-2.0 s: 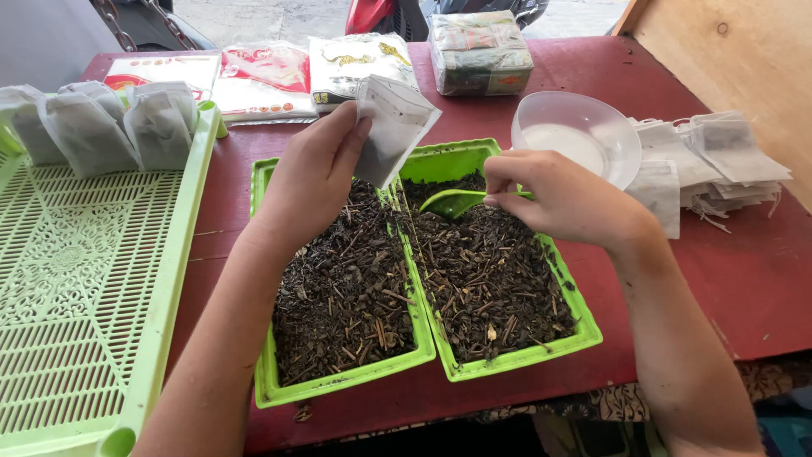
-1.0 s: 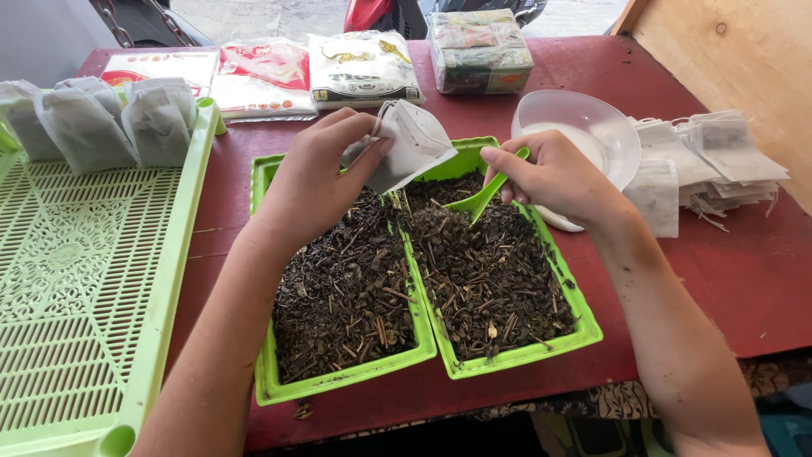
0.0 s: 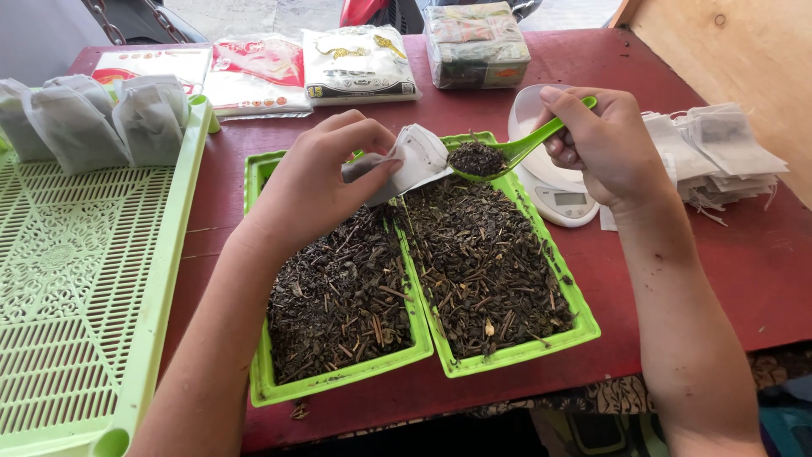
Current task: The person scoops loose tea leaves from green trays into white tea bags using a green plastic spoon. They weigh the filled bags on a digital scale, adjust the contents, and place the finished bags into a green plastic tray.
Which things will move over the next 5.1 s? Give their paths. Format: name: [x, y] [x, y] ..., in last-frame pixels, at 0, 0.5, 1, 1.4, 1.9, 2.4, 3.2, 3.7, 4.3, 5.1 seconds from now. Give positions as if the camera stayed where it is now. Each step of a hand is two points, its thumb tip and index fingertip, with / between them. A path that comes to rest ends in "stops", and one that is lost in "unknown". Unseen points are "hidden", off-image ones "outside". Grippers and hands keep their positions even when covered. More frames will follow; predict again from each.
white tea bag: [403, 165] [411, 179] [414, 183] [408, 184] [402, 180] [404, 179] [419, 186] [422, 189] [418, 198] [423, 199]
green plastic spoon: [518, 149] [513, 155] [496, 158] [495, 158] [478, 162] [475, 154] [479, 151] [494, 146] [480, 151] [501, 151]
left hand: [394, 165]/[393, 163] [401, 176]/[402, 177] [412, 178]/[408, 179] [413, 171]/[416, 170] [411, 164]/[407, 166] [412, 164]/[407, 161] [426, 171]/[421, 169] [430, 177]/[427, 171] [432, 180]/[426, 178] [433, 180]/[425, 179]
right hand: [546, 92]/[538, 125] [535, 99]/[530, 133] [513, 101]/[511, 143] [512, 100]/[504, 140] [509, 101]/[486, 148] [510, 103]/[484, 129] [504, 109]/[477, 135] [526, 90]/[484, 86] [500, 106]/[463, 125] [537, 83]/[506, 117]

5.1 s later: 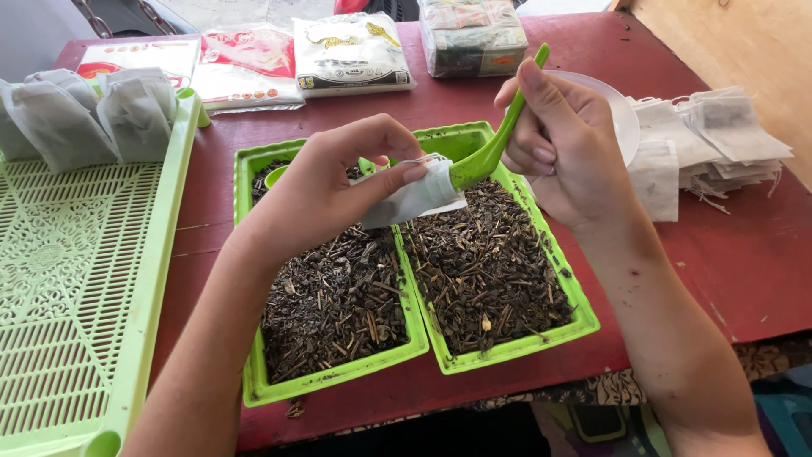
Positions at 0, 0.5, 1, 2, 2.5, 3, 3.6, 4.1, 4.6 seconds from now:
white tea bag: [414, 194] [411, 185] [415, 194] [413, 191] [414, 186] [415, 186] [414, 188] [413, 177] [408, 167]
green plastic spoon: [495, 142] [480, 140] [476, 148] [483, 141] [493, 136] [505, 138] [492, 134] [513, 126] [517, 120]
left hand: [423, 174]/[416, 173] [417, 160]/[413, 153] [423, 174]/[421, 169] [420, 167]/[417, 165] [419, 161]/[415, 156] [414, 161]/[412, 154] [418, 161]/[417, 155] [405, 150]/[403, 143] [397, 137]/[391, 136]
right hand: [531, 69]/[499, 106] [511, 79]/[484, 113] [503, 81]/[478, 118] [500, 73]/[472, 111] [508, 69]/[480, 108] [528, 54]/[502, 97] [511, 67]/[490, 108] [548, 48]/[527, 97] [562, 43]/[531, 80]

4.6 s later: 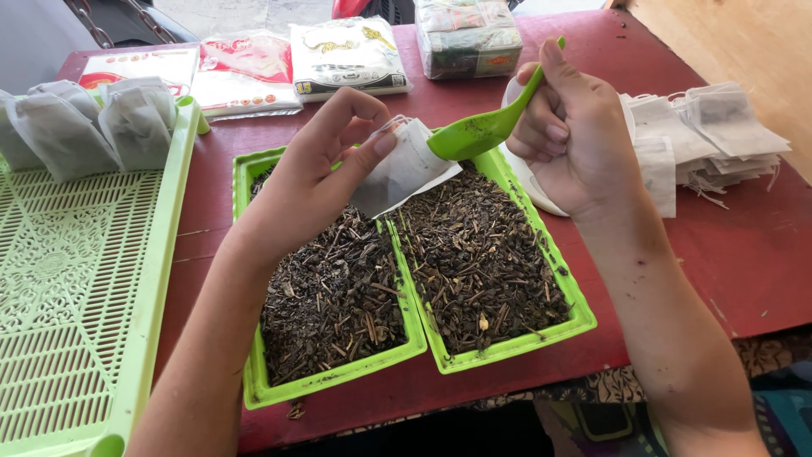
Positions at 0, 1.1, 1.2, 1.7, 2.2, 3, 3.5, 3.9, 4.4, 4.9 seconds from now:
white tea bag: [401, 169] [358, 131] [357, 128] [358, 126] [358, 128] [376, 144] [389, 150] [421, 137] [415, 132] [415, 132]
green plastic spoon: [502, 121] [454, 160] [446, 166] [442, 162] [439, 169] [432, 189] stops
left hand: [390, 140]/[384, 139] [324, 95]/[316, 97] [323, 93]/[315, 94] [322, 92]/[312, 96] [322, 92]/[313, 98] [344, 106]/[340, 108] [362, 116]/[355, 119] [383, 142]/[376, 137] [375, 134]/[366, 130] [372, 130]/[363, 128]
right hand: [551, 44]/[521, 80] [482, 113]/[461, 138] [469, 121]/[448, 146] [462, 137]/[474, 103] [467, 137]/[470, 106] [437, 151]/[424, 128] [429, 156]/[431, 162] [462, 117]/[466, 130] stops

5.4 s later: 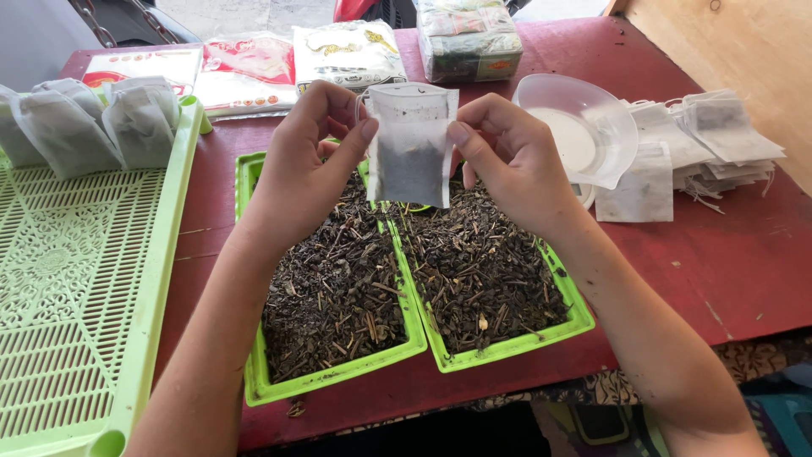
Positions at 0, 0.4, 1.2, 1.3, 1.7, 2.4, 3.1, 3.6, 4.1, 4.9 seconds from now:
white tea bag: [411, 145] [418, 143] [389, 116] [382, 111] [386, 122] [396, 123] [388, 125] [403, 117] [407, 117] [421, 146]
left hand: [372, 127]/[359, 127] [398, 149]/[383, 132] [398, 168]/[404, 118] [395, 166]/[401, 115] [366, 157]/[392, 105] [412, 186]/[414, 139] [397, 188]/[405, 145] [395, 172]/[406, 133] [394, 165]/[392, 157] [411, 184]/[409, 160]
right hand: [453, 130]/[455, 137] [453, 129]/[455, 137] [428, 165]/[406, 121] [428, 170]/[407, 121] [422, 166]/[412, 144] [419, 174]/[438, 160] [417, 181]/[417, 161] [423, 166]/[422, 153] [425, 161]/[425, 152] [425, 165]/[419, 134]

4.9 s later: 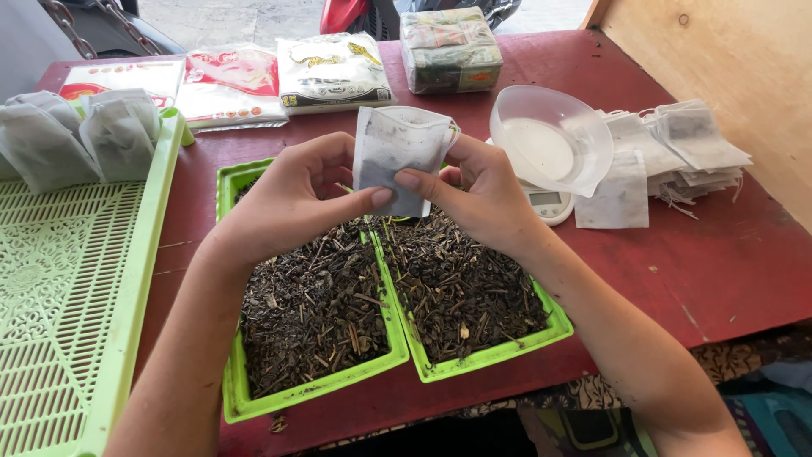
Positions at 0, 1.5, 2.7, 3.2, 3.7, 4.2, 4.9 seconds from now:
white tea bag: [398, 159] [378, 164] [385, 136] [389, 138] [389, 136] [374, 127] [369, 123]
left hand: [388, 197]/[387, 172] [368, 175]/[379, 140] [390, 195]/[397, 185] [389, 198]/[399, 187] [383, 194]/[399, 175] [375, 179]/[385, 179] [373, 178]/[387, 167]
right hand: [403, 177]/[397, 147] [402, 180]/[394, 171] [401, 186]/[397, 179] [404, 184]/[404, 186] [401, 187]/[408, 197] [411, 175]/[406, 197] [412, 177]/[417, 204]

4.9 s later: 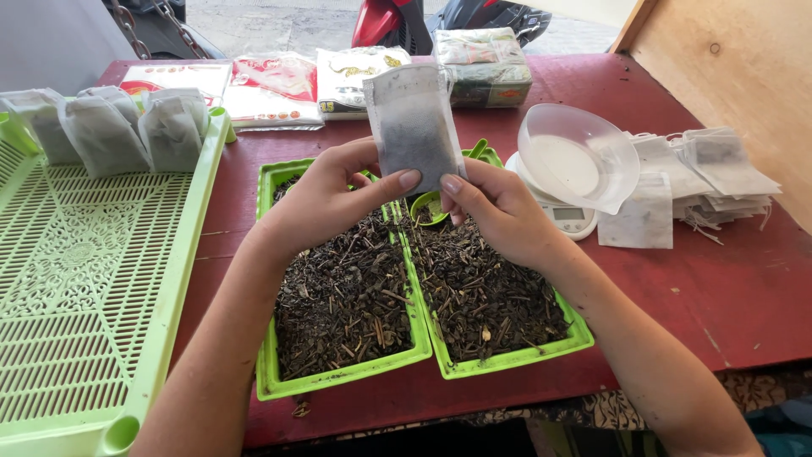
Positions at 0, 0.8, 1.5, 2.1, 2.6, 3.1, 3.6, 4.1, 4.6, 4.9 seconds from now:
white tea bag: [412, 128] [411, 131] [420, 144] [429, 168] [428, 169] [428, 168] [429, 171] [426, 163] [431, 160] [433, 157]
left hand: [413, 179]/[425, 170] [425, 192]/[425, 175] [430, 195]/[420, 185] [425, 216]/[418, 205] [427, 208]/[421, 189] [425, 186]/[415, 183] [421, 183]/[417, 182] [423, 181]/[419, 171] [426, 191]/[420, 177] [428, 196]/[421, 184]
right hand: [448, 181]/[450, 207] [441, 187]/[439, 214] [432, 196]/[438, 210] [433, 194]/[446, 188] [433, 186]/[444, 188] [443, 183]/[443, 192] [438, 189]/[439, 192] [425, 210]/[435, 206] [427, 208]/[442, 210] [429, 203]/[444, 209]

